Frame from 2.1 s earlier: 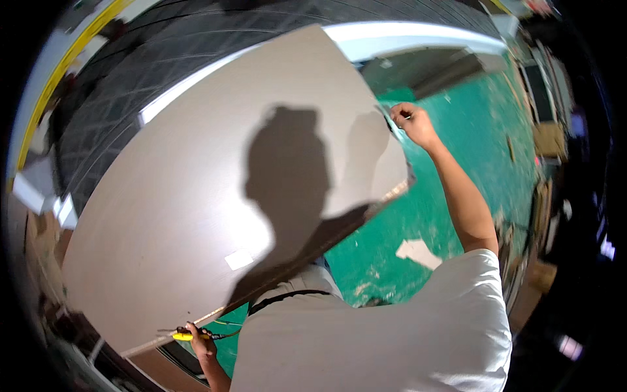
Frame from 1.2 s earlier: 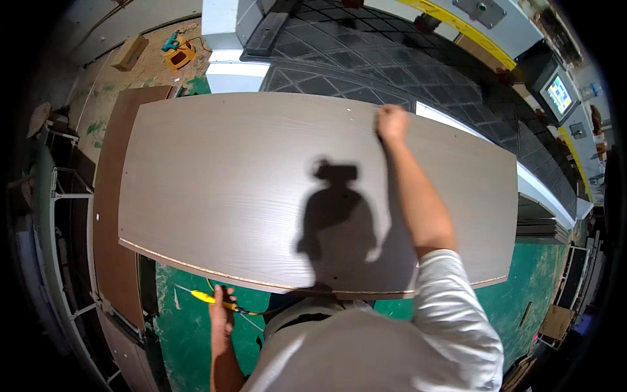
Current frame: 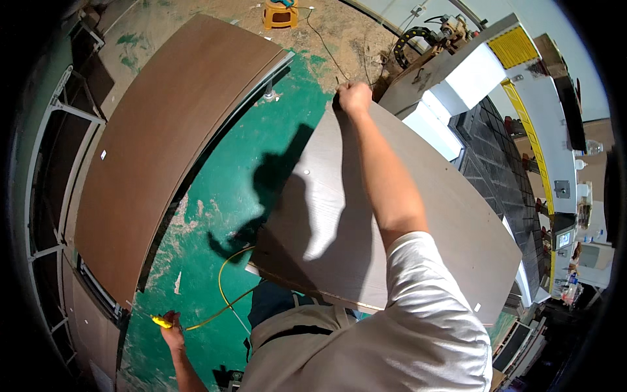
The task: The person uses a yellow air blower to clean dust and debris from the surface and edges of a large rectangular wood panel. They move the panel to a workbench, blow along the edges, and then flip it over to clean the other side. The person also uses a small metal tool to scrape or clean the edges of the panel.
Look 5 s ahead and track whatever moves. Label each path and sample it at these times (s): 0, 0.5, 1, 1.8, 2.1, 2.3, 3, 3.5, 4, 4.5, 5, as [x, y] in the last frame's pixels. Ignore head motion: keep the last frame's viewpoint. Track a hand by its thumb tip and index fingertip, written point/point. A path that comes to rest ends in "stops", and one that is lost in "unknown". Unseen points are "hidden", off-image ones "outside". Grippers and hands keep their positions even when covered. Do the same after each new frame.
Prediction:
yellow air blow gun with hose: [163, 321] [210, 337] [271, 355] [321, 379] [369, 378] [390, 384] [417, 377] [428, 372] [478, 353] [468, 357] [408, 383]
small flat metal scraper: [339, 83] [326, 109] [253, 260] [370, 310] [443, 316] [452, 317] [477, 326] [495, 321] [497, 313] [487, 309] [457, 321]
left hand: [174, 316]/[176, 313] [220, 334]/[219, 331] [279, 348]/[276, 344] [328, 373]/[323, 370] [373, 374]/[367, 374] [395, 378]/[388, 380] [422, 373]/[415, 373] [431, 371]/[424, 371] [478, 355]/[473, 359] [470, 358]/[462, 363] [417, 381]/[406, 384]
right hand: [340, 86]/[345, 88] [330, 111]/[334, 111] [247, 256]/[251, 252] [379, 306]/[379, 303] [452, 314]/[448, 316] [457, 316]/[456, 317] [481, 322]/[482, 321] [497, 321]/[497, 320] [498, 312]/[498, 310] [488, 309]/[487, 304] [459, 321]/[456, 317]

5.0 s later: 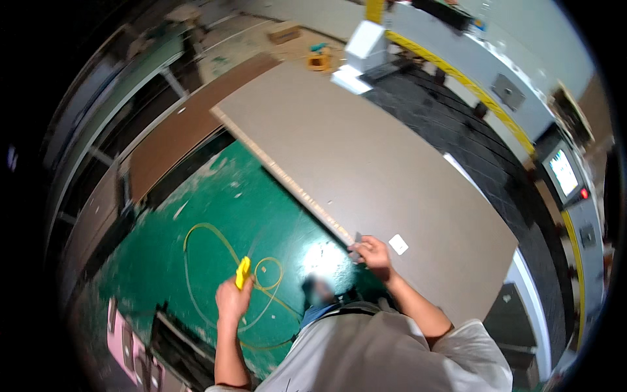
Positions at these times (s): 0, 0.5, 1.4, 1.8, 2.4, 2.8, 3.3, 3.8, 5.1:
yellow air blow gun with hose: [242, 272] [280, 218] [251, 157] [212, 164] [216, 113] [221, 116] [286, 72] [300, 69] [299, 66]
small flat metal scraper: [356, 247] [456, 125] hidden hidden hidden hidden hidden hidden hidden
metal cutting pliers: hidden hidden hidden hidden [246, 140] [233, 130] [220, 119] [198, 114] [208, 125]
left hand: [254, 281]/[245, 287] [290, 228]/[280, 238] [229, 170]/[224, 172] [216, 168]/[212, 174] [218, 116]/[217, 123] [216, 121]/[217, 122] [280, 78]/[281, 80] [294, 74]/[296, 78] [297, 71]/[296, 76]
right hand: [356, 245]/[354, 241] [462, 126]/[462, 126] [558, 134]/[559, 132] unknown

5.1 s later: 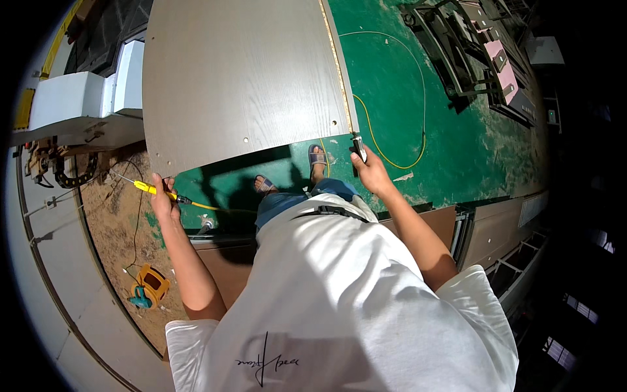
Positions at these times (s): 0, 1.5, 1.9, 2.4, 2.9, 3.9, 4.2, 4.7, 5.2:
yellow air blow gun with hose: [145, 187] [258, 188] [289, 197] [338, 193] [363, 78] outside outside outside outside
metal cutting pliers: [359, 147] [392, 49] [396, 25] outside hidden hidden hidden hidden hidden
left hand: [154, 174]/[163, 177] [266, 171]/[272, 177] [278, 183]/[291, 181] [335, 173]/[344, 184] [349, 67]/[357, 78] outside outside outside outside
right hand: [353, 154]/[355, 150] [389, 55]/[390, 58] [394, 30]/[395, 32] outside unknown

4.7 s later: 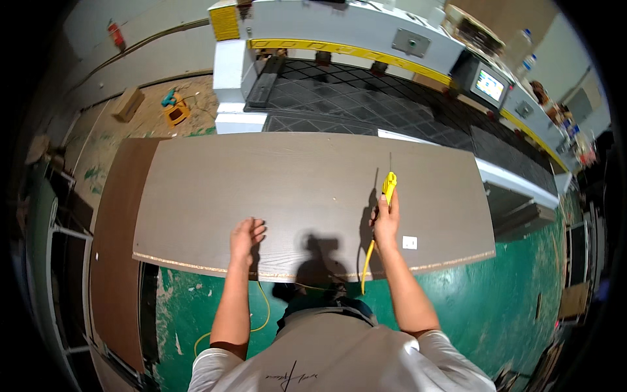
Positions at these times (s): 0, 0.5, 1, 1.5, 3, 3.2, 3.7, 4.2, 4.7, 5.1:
large grey-brown wood panel: [313, 201] [313, 201] [343, 194] [347, 234] [372, 177] [358, 189] [384, 194] stops
yellow air blow gun with hose: [390, 186] [407, 293] [406, 324] [371, 306] [387, 295] [399, 300] [365, 224] [416, 189] [428, 292] [484, 285]
left hand: [251, 218]/[257, 220] [321, 245]/[313, 229] [314, 266]/[335, 250] [295, 319]/[328, 292] [334, 89]/[319, 92] [324, 112]/[309, 115] [313, 135]/[310, 121] [364, 147]/[365, 135] [353, 243]/[352, 222] [432, 248]/[433, 228]
right hand: [376, 200]/[378, 190] [413, 309]/[406, 294] [407, 330]/[397, 332] [385, 303]/[377, 311] [377, 303]/[376, 295] [388, 305]/[384, 298] [374, 236]/[354, 231] [411, 198]/[407, 198] [433, 305]/[430, 293] [475, 296]/[472, 288]

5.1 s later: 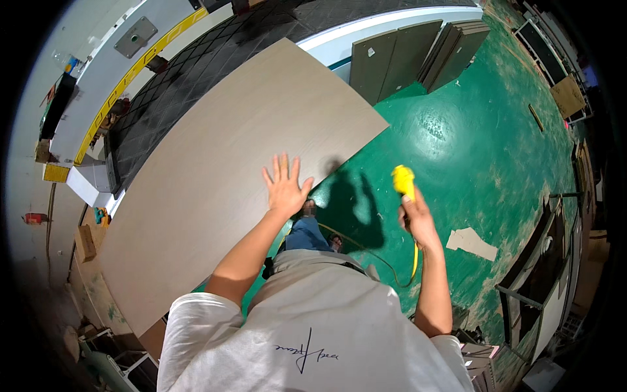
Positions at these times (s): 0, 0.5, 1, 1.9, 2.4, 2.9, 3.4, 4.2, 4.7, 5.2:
yellow air blow gun with hose: [404, 181] [363, 125] [335, 85] [418, 186] [410, 190] [354, 107] [285, 104] [371, 159] [343, 138] [279, 129]
left hand: [309, 179]/[295, 158] [207, 137]/[190, 135] [291, 54]/[283, 43] [389, 138]/[390, 134] [389, 133]/[386, 132] [289, 62]/[279, 52] [182, 136]/[169, 140] [315, 74]/[312, 59] [279, 67]/[266, 58] [199, 123]/[185, 120]
right hand: [395, 207]/[390, 192] [365, 138]/[360, 132] [339, 89]/[339, 90] [421, 194]/[417, 190] [416, 200]/[408, 194] [362, 112]/[355, 118] [295, 104]/[291, 113] [378, 167]/[371, 176] [350, 146]/[344, 159] [284, 137]/[280, 137]

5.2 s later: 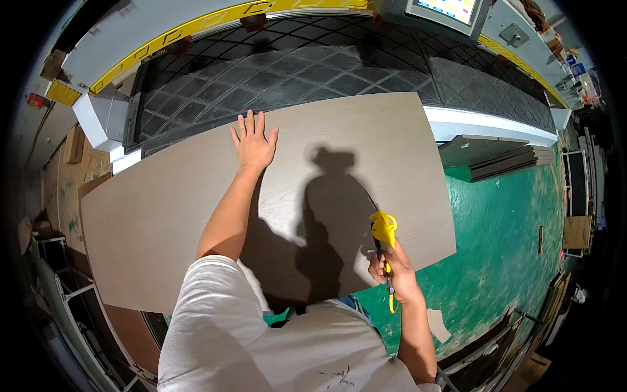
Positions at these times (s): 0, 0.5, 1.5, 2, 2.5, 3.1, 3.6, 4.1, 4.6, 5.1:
yellow air blow gun with hose: [384, 229] [392, 284] [239, 296] [128, 286] [101, 222] [145, 268] [237, 315] [235, 353] [268, 367] [274, 344]
left hand: [275, 130]/[258, 113] [206, 180]/[190, 169] [161, 280]/[148, 276] [105, 281]/[104, 282] [98, 234]/[91, 235] [129, 185]/[126, 169] [162, 239]/[155, 218] [186, 307]/[176, 289] [173, 292]/[171, 272] [194, 324]/[195, 322]
right hand: [389, 247]/[378, 234] [402, 298]/[394, 287] [248, 305]/[248, 296] [129, 291]/[134, 285] [102, 231]/[108, 229] [143, 280]/[150, 275] [223, 319]/[233, 309] [240, 365]/[238, 358] [275, 377]/[273, 365] [271, 357]/[271, 344]

